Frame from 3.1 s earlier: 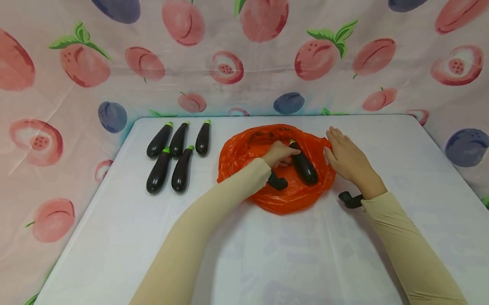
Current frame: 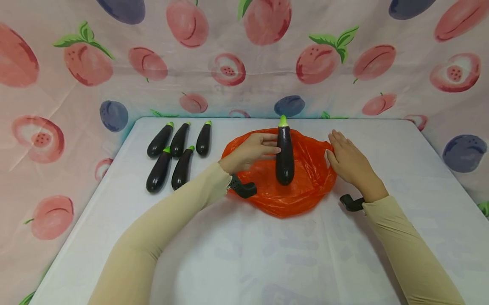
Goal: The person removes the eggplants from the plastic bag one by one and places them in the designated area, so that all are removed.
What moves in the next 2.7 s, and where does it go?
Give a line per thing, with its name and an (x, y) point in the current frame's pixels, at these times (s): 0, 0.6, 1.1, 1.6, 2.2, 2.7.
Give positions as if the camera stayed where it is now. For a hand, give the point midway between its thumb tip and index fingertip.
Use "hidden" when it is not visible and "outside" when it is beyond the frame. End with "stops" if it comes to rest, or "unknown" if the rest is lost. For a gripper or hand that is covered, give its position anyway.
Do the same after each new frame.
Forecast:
dark purple eggplant with green stem: (285, 153) (252, 149) (214, 146) (176, 148) (148, 154) (136, 162)
left hand: (282, 143) (248, 138) (210, 135) (171, 138) (145, 145) (135, 154)

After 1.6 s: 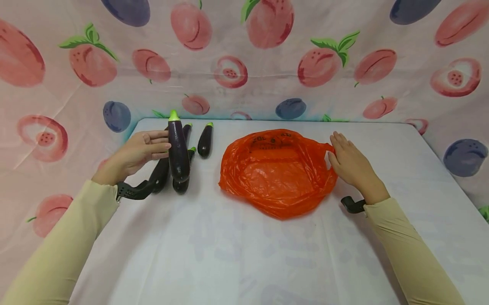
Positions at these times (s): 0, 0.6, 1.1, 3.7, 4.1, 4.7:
dark purple eggplant with green stem: (178, 149) (150, 154) (138, 162) (137, 178) stops
left hand: (173, 139) (147, 145) (137, 155) unknown

